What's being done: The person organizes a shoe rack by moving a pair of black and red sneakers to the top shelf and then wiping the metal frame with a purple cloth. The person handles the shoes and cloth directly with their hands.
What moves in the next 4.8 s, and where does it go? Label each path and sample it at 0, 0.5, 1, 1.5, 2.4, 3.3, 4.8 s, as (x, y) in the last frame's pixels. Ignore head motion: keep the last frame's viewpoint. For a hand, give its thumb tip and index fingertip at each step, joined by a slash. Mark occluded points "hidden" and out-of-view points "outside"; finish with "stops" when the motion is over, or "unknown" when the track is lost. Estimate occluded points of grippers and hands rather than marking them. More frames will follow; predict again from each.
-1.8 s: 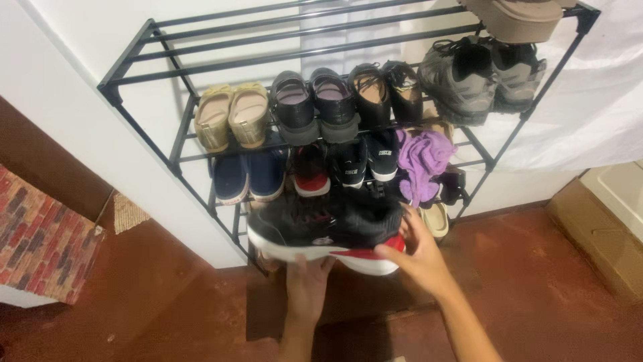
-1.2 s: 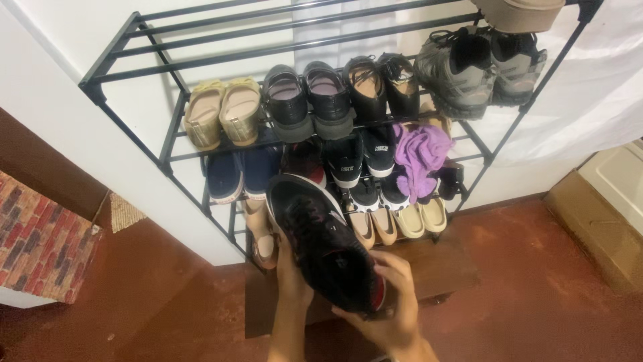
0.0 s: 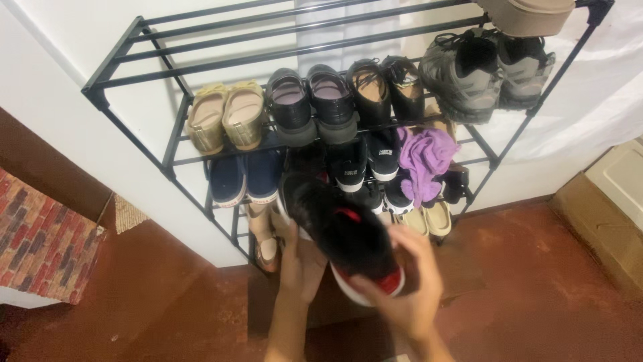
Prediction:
black and red sneaker: (340, 236) (360, 220) (359, 215) (434, 45) outside outside outside
left hand: (292, 223)/(317, 209) (309, 236)/(292, 207) (311, 229)/(282, 203) (319, 71)/(290, 29) (323, 11)/outside (306, 84)/(303, 55) (322, 201)/(302, 165)
right hand: (356, 278)/(391, 232) (417, 225)/(421, 197) (405, 222)/(415, 185) (486, 62)/(530, 12) outside (361, 44)/outside (340, 215)/(346, 188)

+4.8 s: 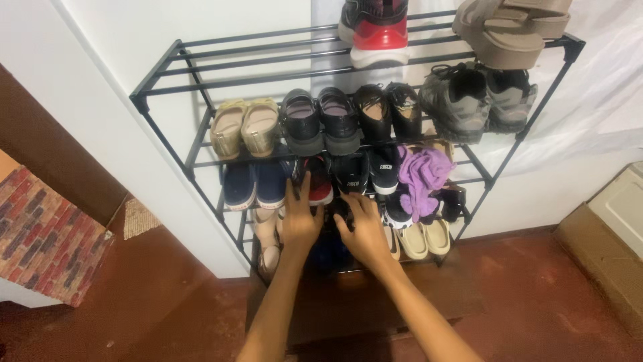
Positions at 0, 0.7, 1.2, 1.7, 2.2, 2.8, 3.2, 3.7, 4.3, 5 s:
black and red sneaker: (318, 181) (318, 179) (315, 180) (315, 179) (299, 199) (311, 223) (349, 206) (363, 200) (369, 224) (353, 233)
left hand: (322, 206)/(306, 172) (329, 193)/(308, 166) (328, 204)/(301, 172) (328, 206)/(303, 177) (301, 247)/(265, 212) (284, 283)/(255, 231) (306, 257)/(275, 194) (348, 233)/(327, 221) (316, 206)/(314, 197) (315, 234)/(318, 211)
right hand: (338, 218)/(344, 194) (342, 217)/(347, 196) (342, 218)/(347, 201) (341, 220)/(345, 205) (337, 223)/(343, 210) (357, 209)/(355, 188) (393, 203)/(400, 180) (399, 204)/(409, 185) (409, 223)/(408, 203) (402, 231)/(397, 206)

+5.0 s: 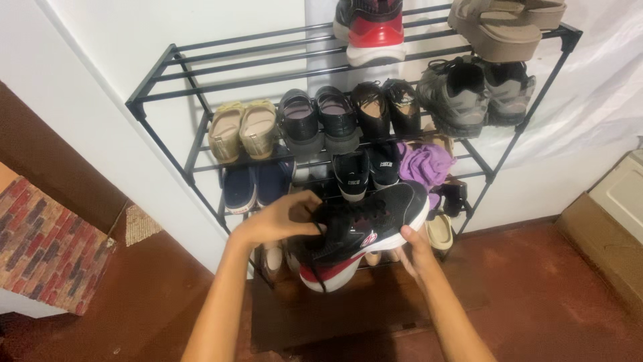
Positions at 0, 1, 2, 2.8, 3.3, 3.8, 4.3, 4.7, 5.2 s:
black and red sneaker: (357, 231) (356, 228) (356, 232) (366, 229) (367, 228) (359, 229) (357, 227) (356, 223) (354, 218)
left hand: (318, 234)/(320, 210) (248, 174)/(263, 165) (294, 170)/(308, 162) (322, 218)/(334, 201) (316, 231)/(326, 211) (313, 231)/(325, 221) (317, 229)/(323, 210) (315, 222)/(319, 214) (311, 209)/(308, 197)
right hand: (405, 228)/(399, 203) (398, 226)/(398, 205) (401, 229)/(398, 208) (413, 227)/(405, 203) (412, 224)/(404, 201) (400, 228)/(393, 203) (400, 225)/(395, 201) (395, 224)/(391, 200) (395, 219)/(392, 194)

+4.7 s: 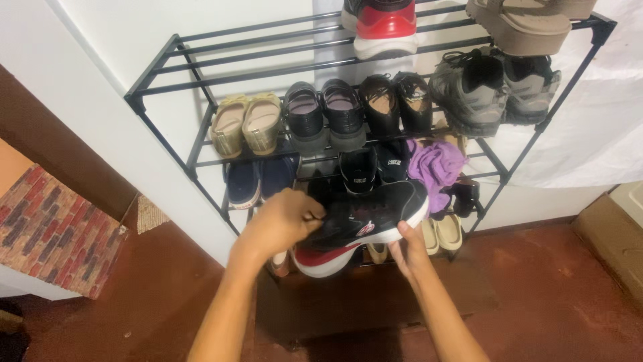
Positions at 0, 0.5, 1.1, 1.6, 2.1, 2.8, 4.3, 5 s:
black and red sneaker: (360, 223) (357, 219) (360, 211) (357, 210) (349, 214) (342, 217) (377, 246) (342, 212)
left hand: (317, 223)/(322, 214) (313, 210)/(309, 197) (321, 228)/(297, 192) (326, 241)/(302, 204) (325, 247)/(298, 210) (326, 239)/(296, 216) (385, 300)/(354, 254) (378, 261)/(306, 211)
right hand: (401, 225)/(398, 199) (401, 219)/(399, 193) (401, 211)/(397, 190) (400, 210)/(390, 192) (397, 214)/(386, 195) (383, 212)/(385, 196) (386, 230)/(383, 214) (375, 178)/(358, 177)

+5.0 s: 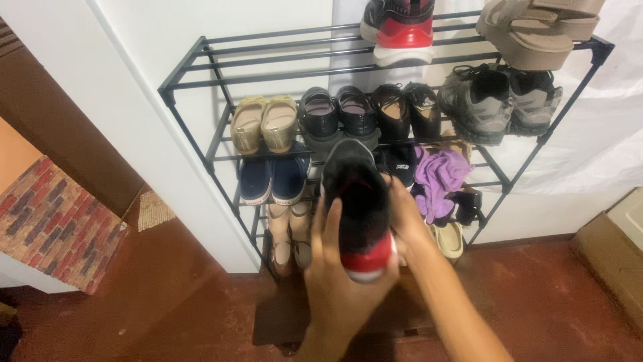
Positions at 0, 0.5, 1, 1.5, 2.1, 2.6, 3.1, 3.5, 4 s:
black and red sneaker: (358, 209) (300, 136) (314, 34) (332, 20) (333, 22) (332, 53) stops
left hand: (395, 252)/(331, 201) (338, 179)/(255, 122) (347, 72)/(290, 5) (357, 53)/outside (365, 57)/outside (330, 195)/(311, 177) (352, 240)/(343, 217) (358, 253)/(347, 228) (374, 247)/(364, 220)
right hand: (387, 181)/(371, 180) (399, 93)/(405, 81) (399, 78)/(424, 40) (407, 82)/(424, 44) (403, 87)/(422, 49) (388, 203)/(388, 192) (367, 233)/(371, 216) (362, 246)/(367, 223) (395, 239)/(401, 217)

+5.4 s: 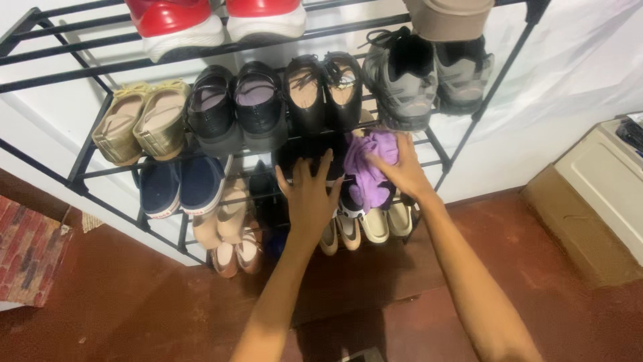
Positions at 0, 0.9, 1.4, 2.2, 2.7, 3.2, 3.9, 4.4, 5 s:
purple cloth: (370, 166) (364, 167) (344, 171) (319, 177) (327, 177) (317, 177) (286, 194) (220, 217) (49, 135)
pair of black sneakers with white soles: (311, 156) (310, 161) (289, 170) (269, 171) (271, 172) (260, 172) stops
pair of beige flat shoes: (374, 129) (370, 136) (355, 137) (331, 145) (335, 146) (339, 151) stops
left hand: (340, 180)/(327, 152) (326, 174)/(324, 155) (303, 175)/(307, 158) (280, 181)/(280, 163) (278, 181)/(278, 162) (297, 194)/(285, 171) (269, 206)/(265, 178) (231, 210)/(231, 183) (100, 144)/(24, 70)
right hand: (367, 159)/(386, 128) (360, 164)/(371, 144) (342, 169)/(352, 150) (318, 174)/(328, 154) (332, 176)/(337, 151) (322, 180)/(330, 156) (288, 196)/(297, 151) (236, 240)/(213, 184) (94, 135)/(39, 88)

